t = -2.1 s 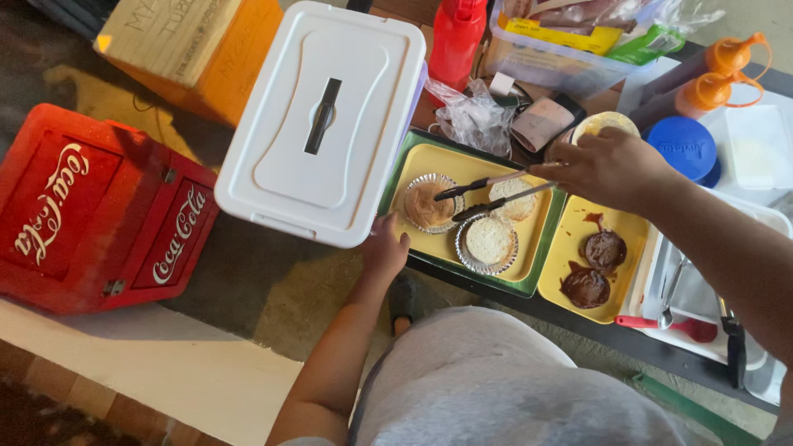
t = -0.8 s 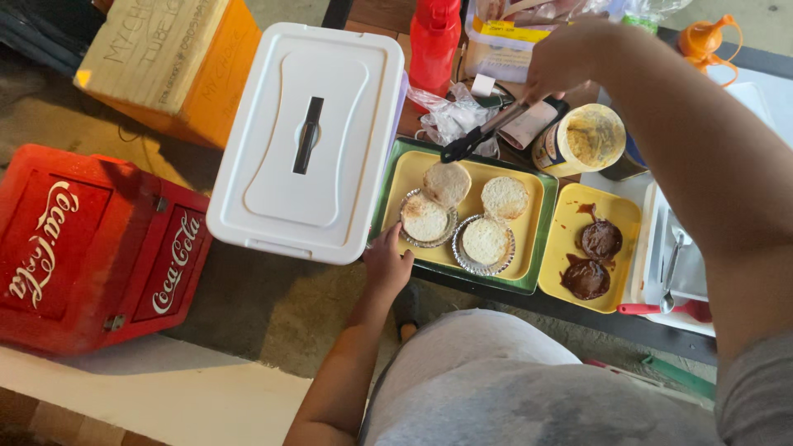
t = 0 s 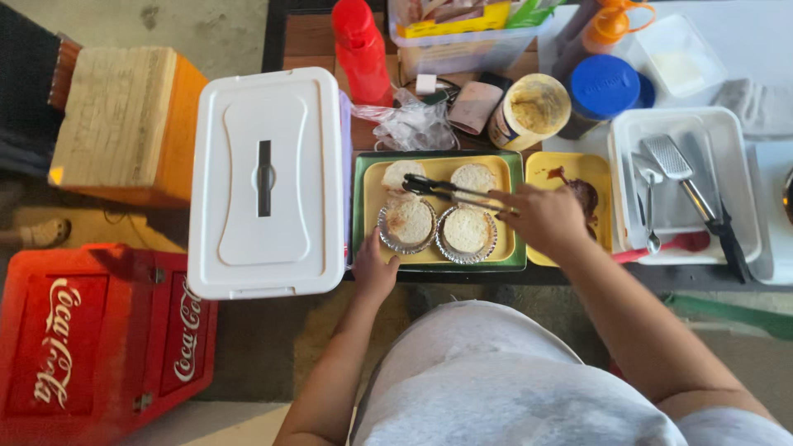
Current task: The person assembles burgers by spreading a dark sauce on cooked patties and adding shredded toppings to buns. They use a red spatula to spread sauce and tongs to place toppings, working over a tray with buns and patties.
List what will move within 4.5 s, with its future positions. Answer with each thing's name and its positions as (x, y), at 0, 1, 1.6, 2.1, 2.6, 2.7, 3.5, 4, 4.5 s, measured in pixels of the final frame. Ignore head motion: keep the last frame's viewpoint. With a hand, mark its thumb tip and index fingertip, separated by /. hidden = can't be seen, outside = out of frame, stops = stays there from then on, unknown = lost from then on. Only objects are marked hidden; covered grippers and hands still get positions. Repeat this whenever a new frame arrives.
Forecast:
black-tipped metal tongs: (458, 195) (603, 86) (617, 22) (640, 33) (573, 65) (573, 138) (547, 255) (560, 237) (560, 240)
plastic jar of coleslaw: (530, 111) (531, 84) (565, 84) (707, 92) (571, 215) (533, 232) (476, 257) (451, 237) (450, 245)
left hand: (396, 257)/(375, 227) (494, 112)/(480, 94) (487, 124)/(485, 104) (523, 183)/(518, 126) (410, 247)/(441, 177) (382, 261)/(414, 185) (383, 247)/(413, 186) (374, 230)/(411, 190) (377, 235)/(412, 188)
right hand: (495, 217)/(490, 191) (642, 116)/(639, 87) (591, 112)/(589, 112) (594, 144)/(568, 133) (618, 165)/(590, 150) (692, 194)/(668, 145) (612, 283)/(585, 241) (657, 275)/(631, 224) (651, 274)/(629, 212)

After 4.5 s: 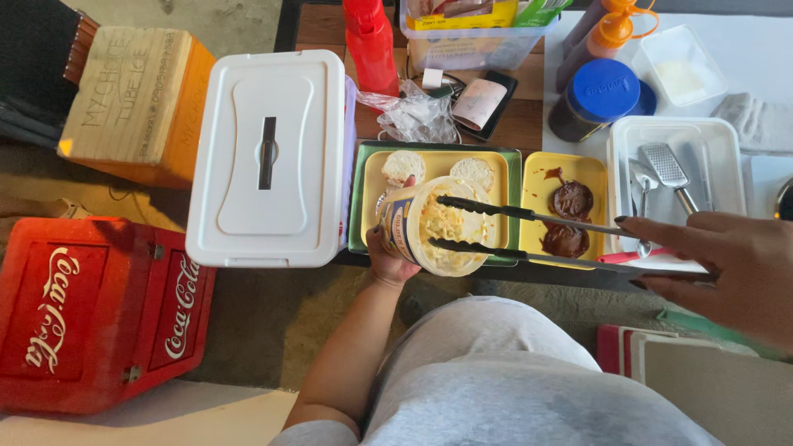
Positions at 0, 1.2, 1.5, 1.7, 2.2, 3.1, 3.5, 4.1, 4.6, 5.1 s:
black-tipped metal tongs: (551, 239) (562, 222) (561, 240) (556, 243) (576, 248) (514, 249) (526, 256) (499, 261) (504, 266) (498, 273)
plastic jar of coleslaw: (437, 227) (436, 217) (441, 224) (446, 228) (437, 224) (400, 255) (396, 261) stops
left hand: (376, 220)/(415, 180) (381, 216)/(421, 185) (378, 223)/(416, 180) (382, 228)/(414, 179) (378, 220)/(414, 182) (344, 265)/(383, 234) (335, 265)/(380, 235) (333, 260)/(377, 236) (333, 259)/(376, 236) (337, 254)/(382, 232)
right hand: (636, 279)/(621, 217) (657, 268)/(639, 223) (630, 271)/(613, 214) (633, 278)/(611, 233) (669, 281)/(648, 244) (553, 283)/(551, 252) (562, 299)/(567, 268) (530, 312)/(534, 284) (532, 314)/(535, 288) (527, 320)/(531, 294)

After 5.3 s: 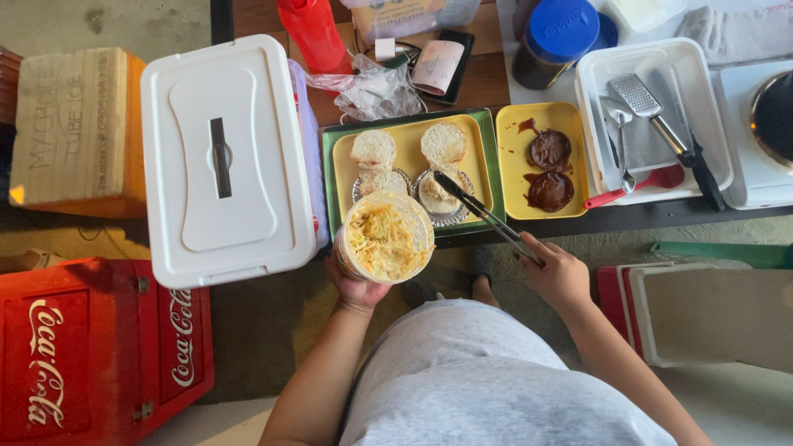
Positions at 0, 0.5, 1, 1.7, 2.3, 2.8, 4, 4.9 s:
black-tipped metal tongs: (489, 219) (495, 228) (493, 234) (488, 231) (498, 222) (515, 233) (497, 221) (483, 156)
plastic jar of coleslaw: (384, 238) (383, 237) (380, 234) (381, 233) (377, 233) (398, 221) (409, 219) (407, 218)
left hand: (329, 243)/(366, 210) (328, 245)/(363, 212) (328, 240)/(363, 210) (328, 238)/(363, 208) (327, 239)/(360, 210) (345, 220)/(374, 183) (354, 239)/(380, 188) (380, 253)/(388, 212)
right hand: (521, 258)/(521, 232) (529, 270)/(528, 243) (528, 278)/(529, 252) (521, 272)/(522, 247) (528, 269)/(530, 241) (593, 278)/(582, 223) (561, 262)/(554, 223) (570, 156)/(548, 130)

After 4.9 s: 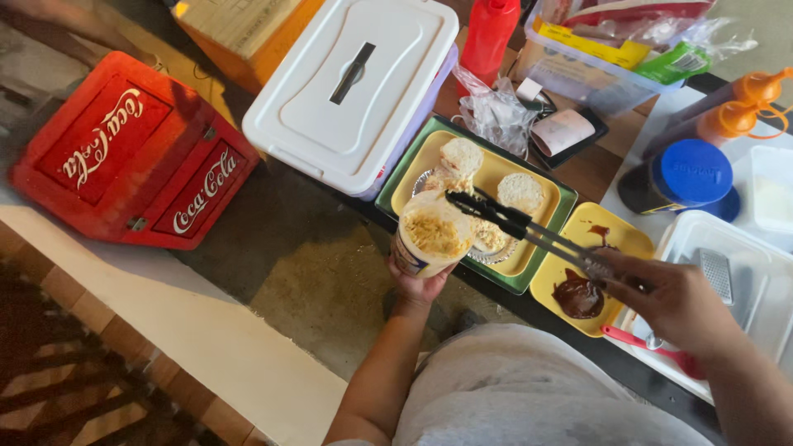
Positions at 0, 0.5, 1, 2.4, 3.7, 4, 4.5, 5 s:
black-tipped metal tongs: (533, 233) (501, 215) (502, 209) (496, 227) (493, 237) (487, 229) stops
plastic jar of coleslaw: (432, 235) (392, 263) (384, 255) (384, 248) (384, 246) stops
left hand: (389, 246)/(421, 219) (346, 282)/(376, 249) (338, 271)/(370, 239) (336, 260)/(370, 230) stops
right hand: (606, 287)/(603, 253) (540, 247)/(545, 220) (543, 247)/(546, 224) (530, 265)/(533, 246) (527, 277)/(530, 258) (520, 266)/(524, 246) (520, 277)/(526, 255) (523, 274)/(526, 255)

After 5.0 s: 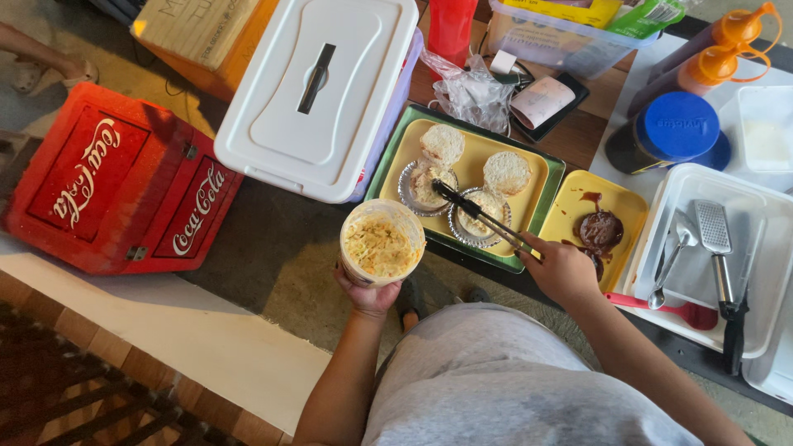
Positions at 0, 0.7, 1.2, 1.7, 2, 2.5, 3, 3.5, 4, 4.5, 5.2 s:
black-tipped metal tongs: (486, 218) (486, 211) (487, 225) (492, 221) (483, 222) (518, 256) (519, 269) (521, 276) (519, 270) (523, 268) (519, 283)
plastic jar of coleslaw: (382, 243) (380, 246) (385, 246) (383, 242) (386, 240) (387, 237) (399, 233) (406, 224) (407, 222) (411, 219) (418, 216)
left hand: (334, 263)/(364, 228) (335, 267)/(365, 230) (339, 263)/(369, 227) (339, 258)/(368, 224) (340, 254)/(373, 223) (339, 248)/(374, 218) (352, 235)/(389, 210) (358, 224)/(397, 202) (363, 221)/(401, 201) (363, 217)/(405, 198) (371, 205)/(413, 193)
right hand: (523, 257)/(524, 237) (521, 247)/(522, 226) (522, 265)/(522, 241) (525, 261)/(528, 240) (515, 263)/(519, 242) (552, 304)/(558, 279) (550, 320)/(558, 294) (545, 329)/(553, 302) (542, 320)/(551, 296) (542, 327)/(556, 302) (526, 344)/(545, 319)

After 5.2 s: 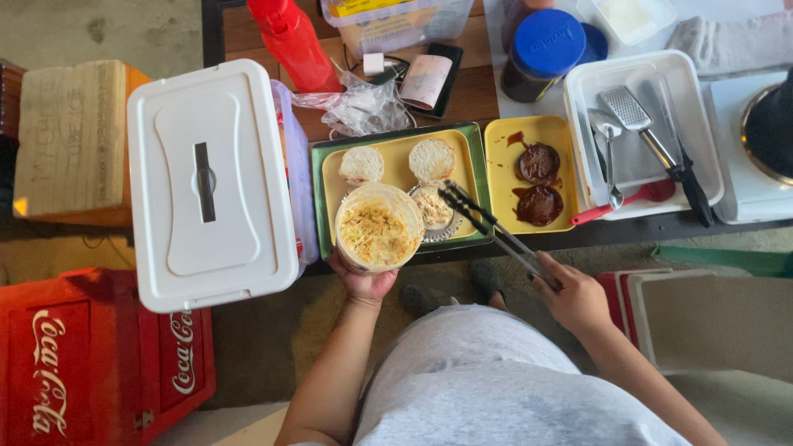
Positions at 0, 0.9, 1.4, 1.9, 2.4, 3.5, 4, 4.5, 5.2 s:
black-tipped metal tongs: (498, 234) (482, 254) (587, 202) (693, 130) (678, 112) stops
plastic jar of coleslaw: (378, 228) (398, 217) (439, 196) (436, 173) (445, 164) (467, 153) (516, 111) (498, 158) (485, 154)
blue jar lid: (593, 43) (593, 43) (593, 43) (593, 43) (593, 43) (569, 43) (589, 16) (526, 114) (505, 110)
left hand: (331, 243)/(362, 211) (351, 214)/(390, 188) (384, 205)/(427, 177) (397, 188)/(429, 152) (405, 179)/(436, 141) (419, 166)/(445, 125) (453, 132)/(502, 99) (455, 145)/(511, 121) (437, 154)/(482, 118)
right hand: (534, 282)/(538, 252) (542, 323)/(550, 271) (637, 288)/(651, 250) (710, 177)/(735, 163) (658, 148)/(673, 112) (584, 15)/(580, 8) (627, 14)/outside (531, 182)/(492, 96) (502, 123)/(528, 60)

